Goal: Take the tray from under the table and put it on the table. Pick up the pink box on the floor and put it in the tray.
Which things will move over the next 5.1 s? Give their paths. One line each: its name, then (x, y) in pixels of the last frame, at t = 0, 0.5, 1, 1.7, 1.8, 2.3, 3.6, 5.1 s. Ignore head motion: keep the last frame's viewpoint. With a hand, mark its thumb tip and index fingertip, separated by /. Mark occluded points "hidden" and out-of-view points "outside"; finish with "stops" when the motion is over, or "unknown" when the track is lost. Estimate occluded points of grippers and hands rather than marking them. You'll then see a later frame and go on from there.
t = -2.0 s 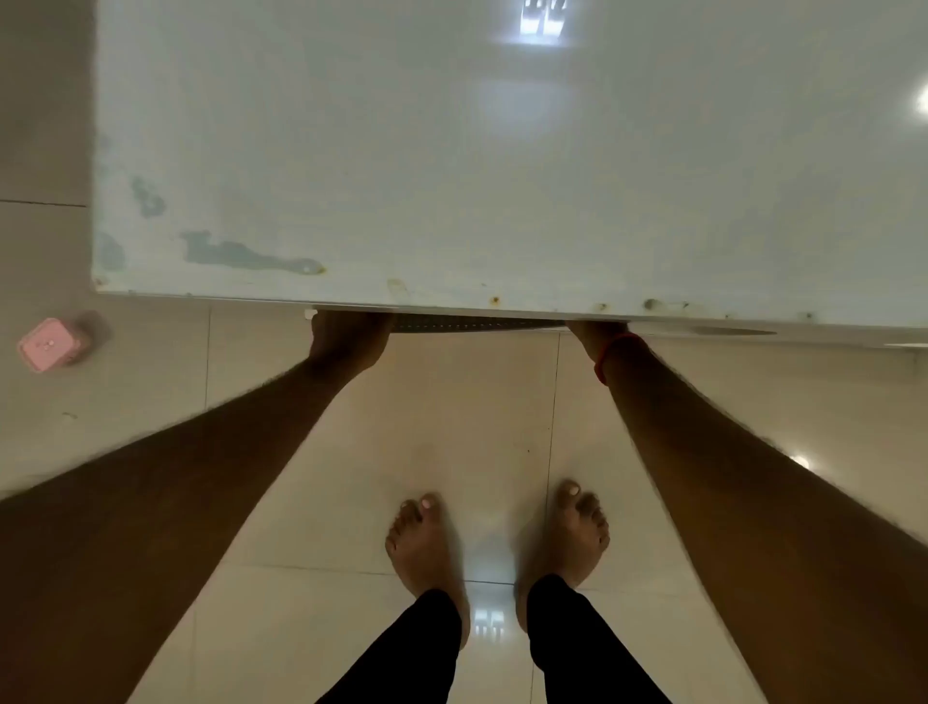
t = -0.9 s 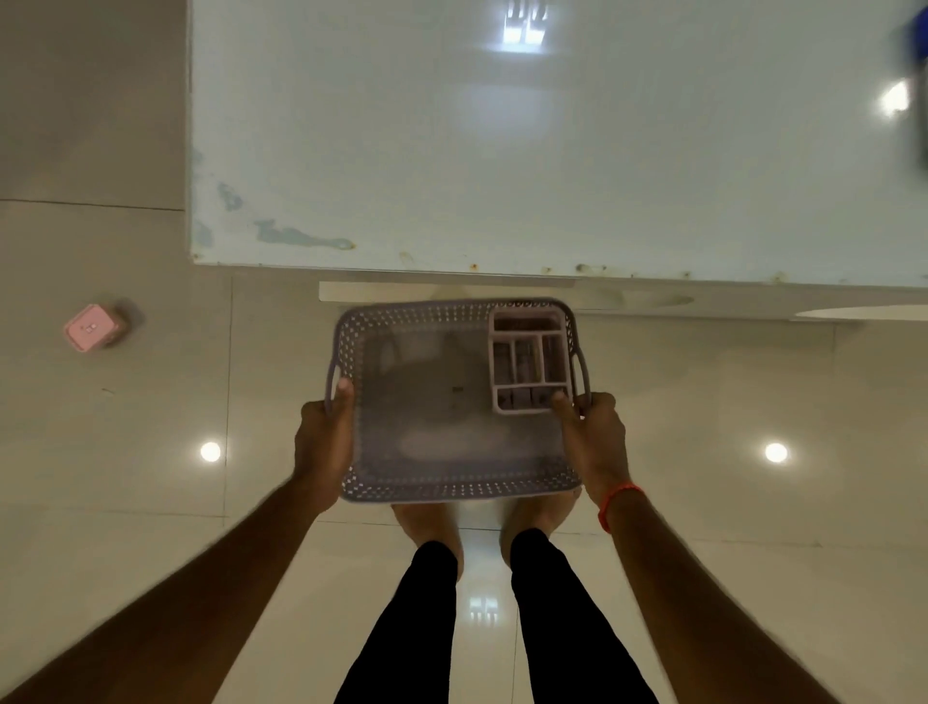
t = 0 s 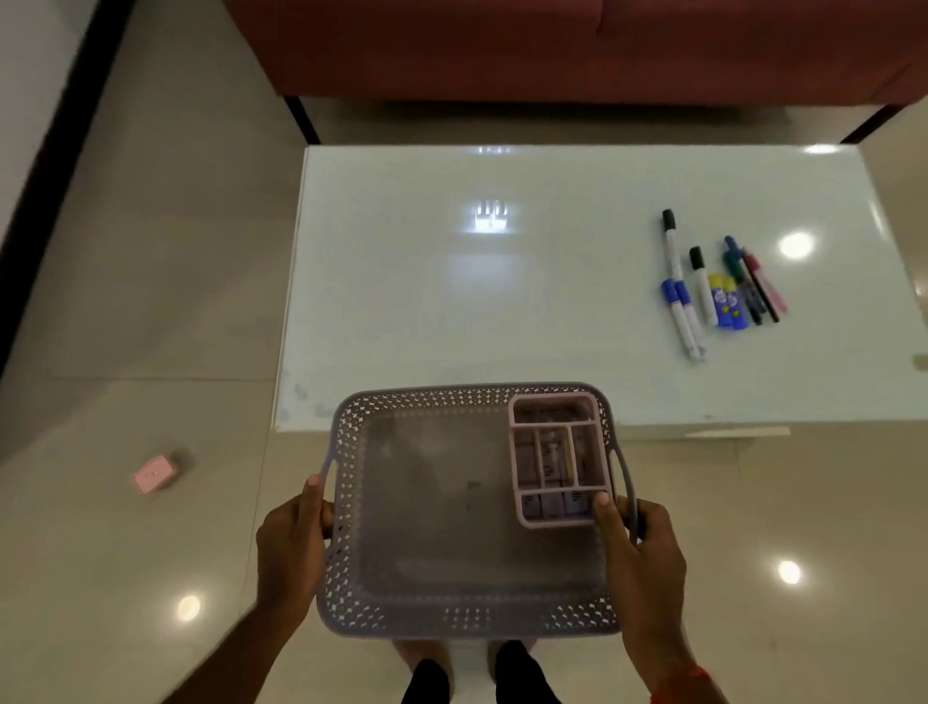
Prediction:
gray perforated plastic tray: (473, 511) (472, 379) (473, 303) stops
pink compartment organizer: (558, 459) (551, 336) (540, 266) stops
left hand: (313, 479)/(339, 526) (337, 355)/(342, 392) (389, 299)/(378, 302) (398, 371)/(358, 324) (394, 396)/(359, 339) (294, 630)/(249, 502) outside outside
right hand: (606, 496)/(610, 509) (591, 361)/(597, 372) (571, 290)/(575, 299) (555, 364)/(575, 334) (551, 377)/(568, 346) (485, 504)/(491, 467) outside outside/(27, 450)

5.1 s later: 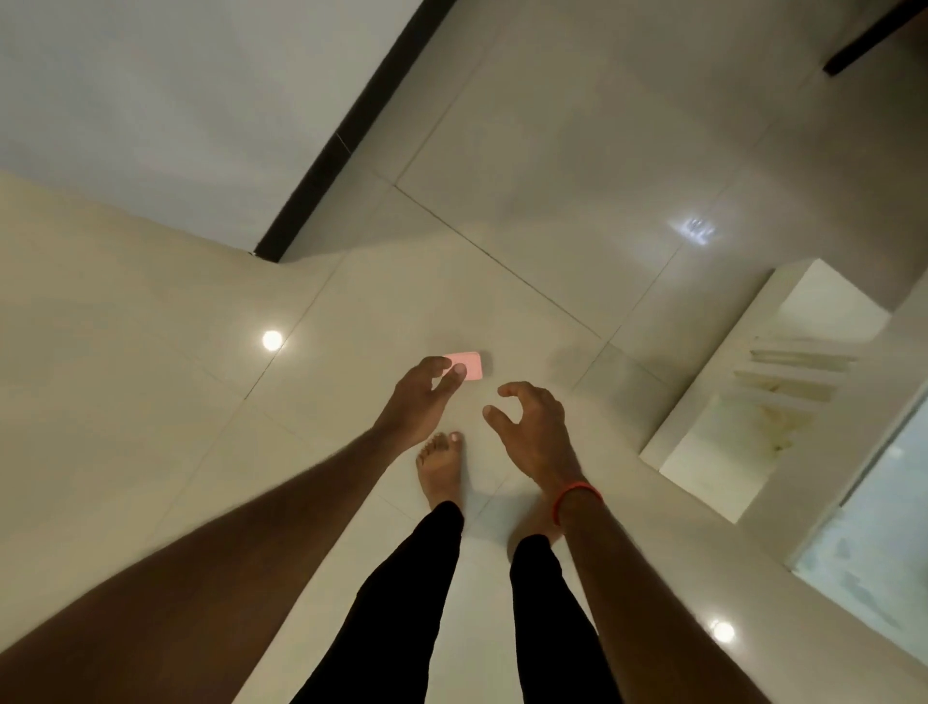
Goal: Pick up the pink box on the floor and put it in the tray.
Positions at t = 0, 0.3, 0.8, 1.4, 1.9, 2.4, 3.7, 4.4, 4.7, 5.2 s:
small pink box: (464, 366) (464, 366) (459, 366) (496, 364) (645, 389) (878, 538) outside outside outside outside
left hand: (459, 366)/(451, 367) (447, 362)/(440, 364) (452, 350)/(454, 355) (491, 339)/(494, 346) (652, 367)/(640, 356) outside outside outside outside outside
right hand: (487, 405)/(499, 389) (469, 387)/(481, 375) (445, 372)/(465, 354) (484, 383)/(509, 349) (629, 426)/(675, 381) (861, 609)/outside outside outside outside outside

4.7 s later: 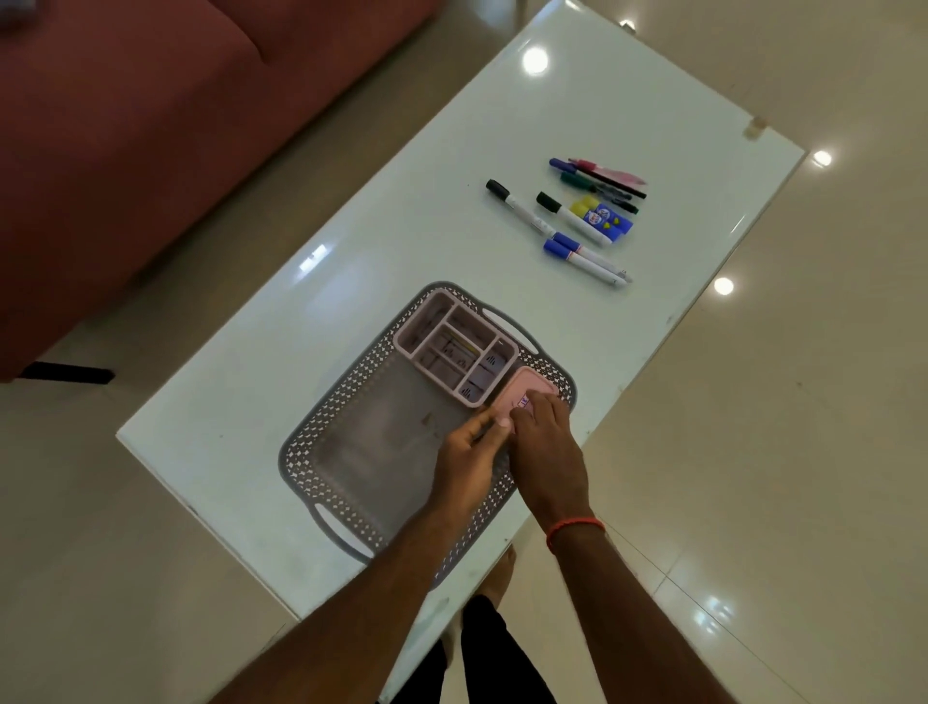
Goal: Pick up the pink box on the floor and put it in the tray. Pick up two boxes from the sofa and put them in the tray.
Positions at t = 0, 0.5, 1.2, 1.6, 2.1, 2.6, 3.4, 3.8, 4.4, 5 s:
left hand: (506, 423)/(502, 408) (446, 473)/(449, 460) outside/(60, 639) outside unknown
right hand: (515, 441)/(522, 418) (446, 478)/(451, 448) (132, 684)/(159, 556) outside outside outside outside outside outside outside

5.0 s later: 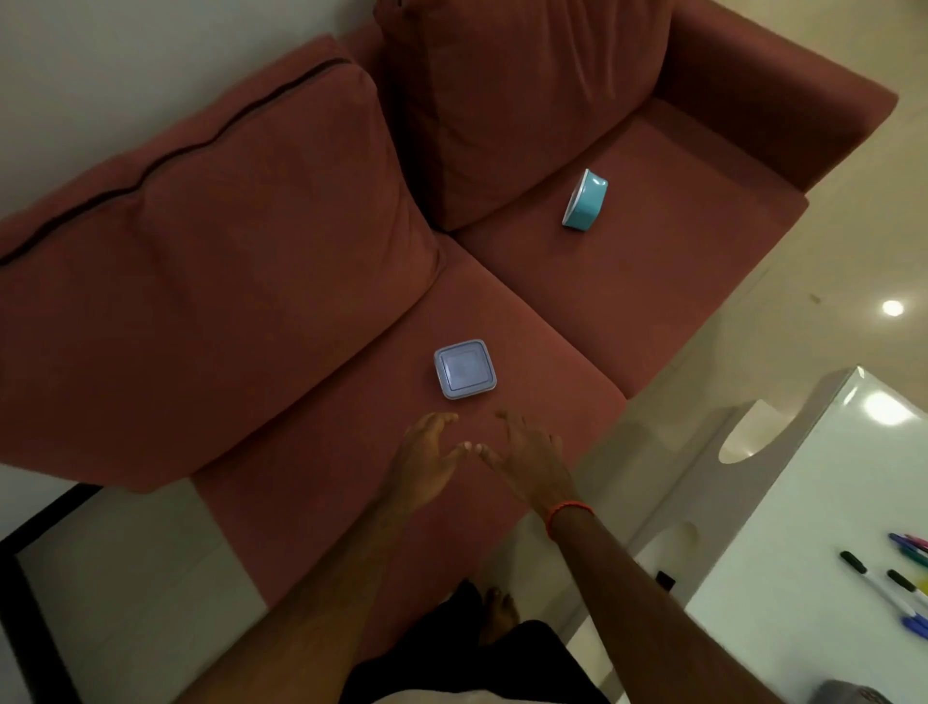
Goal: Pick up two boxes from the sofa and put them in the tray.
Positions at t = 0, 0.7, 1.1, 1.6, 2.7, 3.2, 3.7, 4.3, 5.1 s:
square blue-gray box: (465, 369) (465, 369) (464, 367) (487, 351) (684, 463) (811, 602) outside outside outside
left hand: (467, 443)/(456, 416) (453, 378)/(429, 355) (464, 372)/(444, 361) (479, 356)/(459, 342) (682, 475)/(673, 427) (819, 623)/(806, 558) outside outside outside
right hand: (478, 441)/(498, 415) (476, 370)/(490, 352) (473, 370)/(485, 358) (513, 373)/(510, 346) (694, 517)/(715, 493) (811, 658)/(839, 644) outside outside outside

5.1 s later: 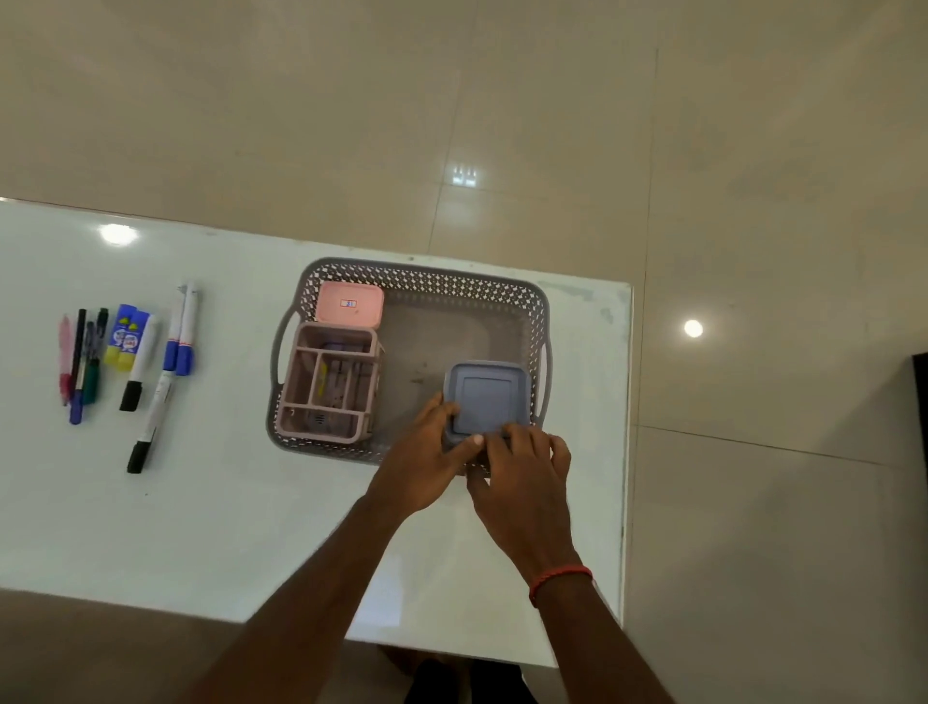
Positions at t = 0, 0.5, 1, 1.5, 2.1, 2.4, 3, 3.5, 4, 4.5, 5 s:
left hand: (480, 437)/(462, 409) (469, 437)/(452, 408) (456, 457)/(433, 415) (367, 597)/(332, 515) outside unknown
right hand: (475, 461)/(488, 448) (470, 452)/(483, 437) (459, 463)/(482, 432) (375, 593)/(413, 512) outside unknown

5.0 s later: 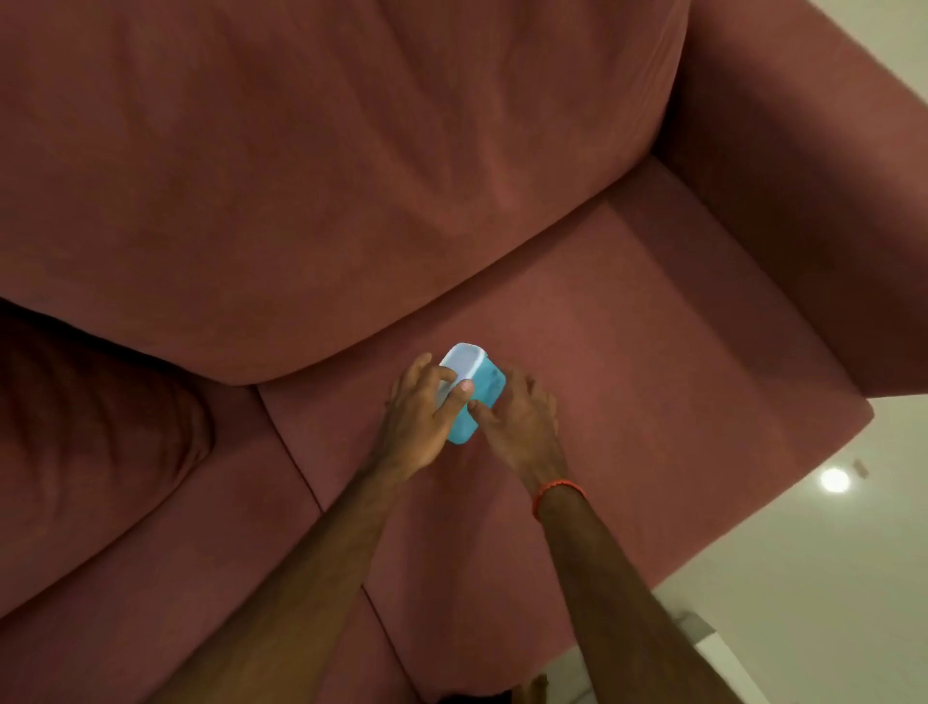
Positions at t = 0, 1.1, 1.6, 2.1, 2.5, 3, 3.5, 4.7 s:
teal box with white lid: (470, 390) (825, 674) outside outside outside outside outside outside
left hand: (465, 386)/(456, 380) outside/(865, 636) outside unknown
right hand: (470, 399)/(497, 369) outside/(918, 672) outside outside outside unknown

